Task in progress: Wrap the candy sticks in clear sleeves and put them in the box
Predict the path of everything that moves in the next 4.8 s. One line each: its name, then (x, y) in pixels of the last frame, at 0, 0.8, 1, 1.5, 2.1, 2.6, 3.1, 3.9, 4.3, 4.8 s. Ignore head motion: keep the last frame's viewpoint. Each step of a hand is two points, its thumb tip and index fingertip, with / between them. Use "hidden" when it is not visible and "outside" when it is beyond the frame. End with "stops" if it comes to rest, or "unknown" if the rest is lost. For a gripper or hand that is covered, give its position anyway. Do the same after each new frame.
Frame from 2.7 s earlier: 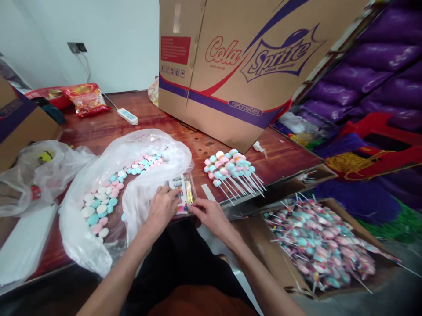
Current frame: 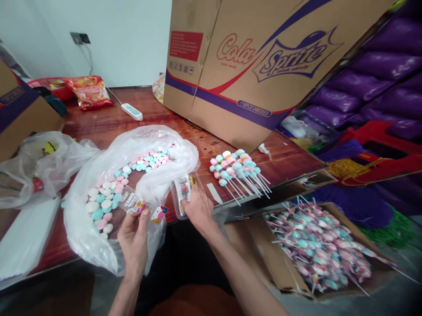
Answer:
stack of printed clear sleeves: (184, 190) (182, 186) (180, 187) (182, 191) (183, 173) (151, 179) (153, 185) stops
printed clear sleeve: (143, 207) (153, 216) (154, 216) (163, 219) (166, 225) (163, 236) (146, 218) (210, 196) (200, 183) (192, 177)
left hand: (146, 211)/(145, 211) (150, 214)/(145, 210) (152, 214)/(149, 209) (156, 216)/(157, 210) (157, 218)/(161, 214) (160, 227)/(162, 224) (147, 206)/(145, 203) (206, 190)/(201, 192) (193, 175)/(190, 180) (182, 172)/(185, 175)
right hand: (186, 199)/(188, 191) (185, 198)/(182, 196) (188, 195)/(184, 192) (189, 198)/(187, 188) (181, 185)/(184, 173) (159, 188)/(155, 180) (160, 206)/(160, 203) (225, 194)/(226, 210) (241, 173)/(240, 176) (247, 175)/(241, 178)

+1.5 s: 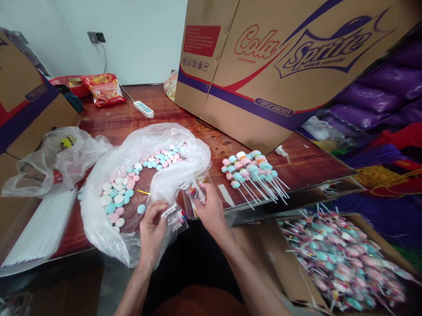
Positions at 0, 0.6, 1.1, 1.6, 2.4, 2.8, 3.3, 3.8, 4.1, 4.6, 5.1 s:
stack of printed clear sleeves: (193, 190) (197, 173) (162, 177) (164, 183) stops
printed clear sleeve: (173, 218) (177, 224) (174, 235) (158, 216) (224, 197) (214, 183) (204, 176) (210, 177) (216, 185) (214, 185) (212, 185)
marshmallow candy stick: hidden hidden hidden hidden hidden hidden (270, 173) (247, 192) (238, 202) stops
left hand: (167, 214)/(168, 209) (168, 216)/(172, 212) (171, 225)/(173, 222) (160, 204)/(157, 201) (220, 191)/(215, 193) (206, 175)/(203, 180) (194, 171)/(198, 175) (204, 169)/(202, 176) (213, 173)/(209, 178) (214, 176)/(206, 181) (213, 177)/(203, 183)
right hand: (200, 198)/(198, 187) (196, 185)/(199, 172) (170, 186)/(165, 178) (172, 204)/(172, 202) (240, 197)/(241, 214) (258, 175)/(256, 179) (265, 178)/(257, 181) (270, 211)/(261, 209) (265, 215)/(256, 216) stops

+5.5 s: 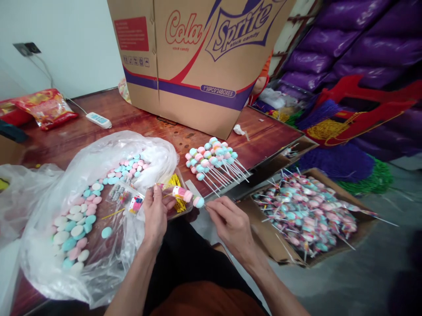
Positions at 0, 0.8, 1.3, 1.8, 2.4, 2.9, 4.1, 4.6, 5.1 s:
printed clear sleeve: (170, 190) (171, 190) (171, 190) (174, 192) (168, 190) (145, 210) (146, 190) (144, 190) (152, 191)
marshmallow candy stick: (186, 196) (181, 197) (178, 196) (176, 193) (168, 190) (145, 210) (146, 191) (144, 192) (152, 192)
gold twist tie: hidden hidden hidden hidden hidden hidden hidden (175, 187) (148, 213)
left hand: (160, 183)/(163, 188) (173, 186)/(172, 186) (172, 185)/(176, 188) (177, 188)/(181, 190) (177, 193)/(182, 195) (156, 227)/(163, 217) (150, 208)/(150, 213) (147, 208)/(146, 209) (153, 207)/(149, 209)
right hand: (212, 207)/(204, 208) (204, 210)/(198, 214) (199, 214)/(190, 217) (194, 208)/(186, 211) (189, 218)/(192, 236) (162, 227)/(163, 246) (182, 195)/(176, 195) (180, 194)/(175, 193) (158, 210)/(158, 213)

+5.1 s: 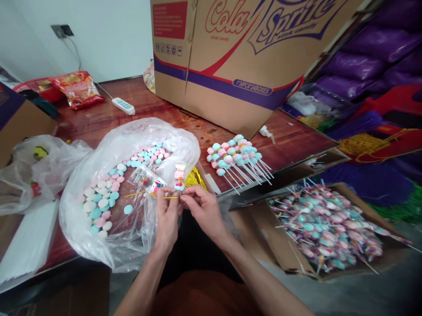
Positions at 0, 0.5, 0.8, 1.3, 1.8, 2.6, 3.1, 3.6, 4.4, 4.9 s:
printed clear sleeve: (180, 176) (187, 176) (197, 184) (200, 180) (208, 177) (263, 212) hidden hidden hidden hidden
marshmallow candy stick: (180, 177) (187, 177) (196, 186) (200, 181) (207, 178) (264, 212) hidden hidden hidden hidden
gold twist tie: (174, 197) (180, 191) (190, 203) (195, 199) (205, 195) hidden hidden hidden hidden hidden
printed clear sleeve: hidden hidden hidden hidden hidden hidden hidden (147, 182) (180, 195) (196, 194)
left hand: (180, 191)/(175, 193) (185, 191)/(183, 194) (191, 201)/(187, 204) (196, 198)/(192, 200) (214, 200)/(204, 198) (294, 239)/(287, 249) (188, 191)/(190, 193) (151, 184)/(151, 186) (181, 196)/(176, 190) (192, 189)/(193, 196)
right hand: (184, 195)/(184, 198) (190, 194)/(189, 200) (192, 200)/(192, 201) (200, 198)/(202, 206) (212, 200)/(205, 202) (292, 246)/(275, 253) unknown

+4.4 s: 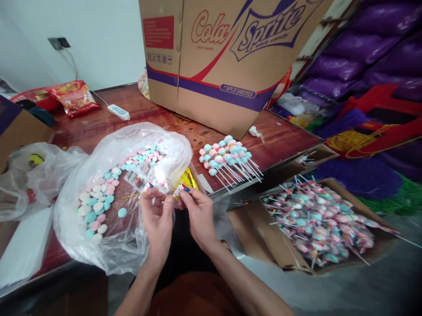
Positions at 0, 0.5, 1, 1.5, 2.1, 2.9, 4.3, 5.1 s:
printed clear sleeve: (170, 194) (186, 193) (174, 184) (165, 179) (170, 186) (175, 188) (179, 190) (171, 187)
marshmallow candy stick: hidden hidden (227, 157) (200, 170) (191, 192) (184, 193) (179, 190) (170, 185)
left hand: (171, 194)/(166, 189) (181, 188)/(183, 195) (166, 178)/(165, 185) (157, 176)/(157, 182) (163, 179)/(163, 182) (174, 181)/(174, 182) (185, 188)/(185, 188) (181, 193)/(188, 194)
right hand: (180, 191)/(178, 199) (200, 187)/(199, 205) (221, 168)/(218, 169) (221, 183)/(217, 183) (217, 201)/(211, 205) (207, 207)/(202, 216) (196, 202)/(188, 204) (185, 206)/(187, 219)

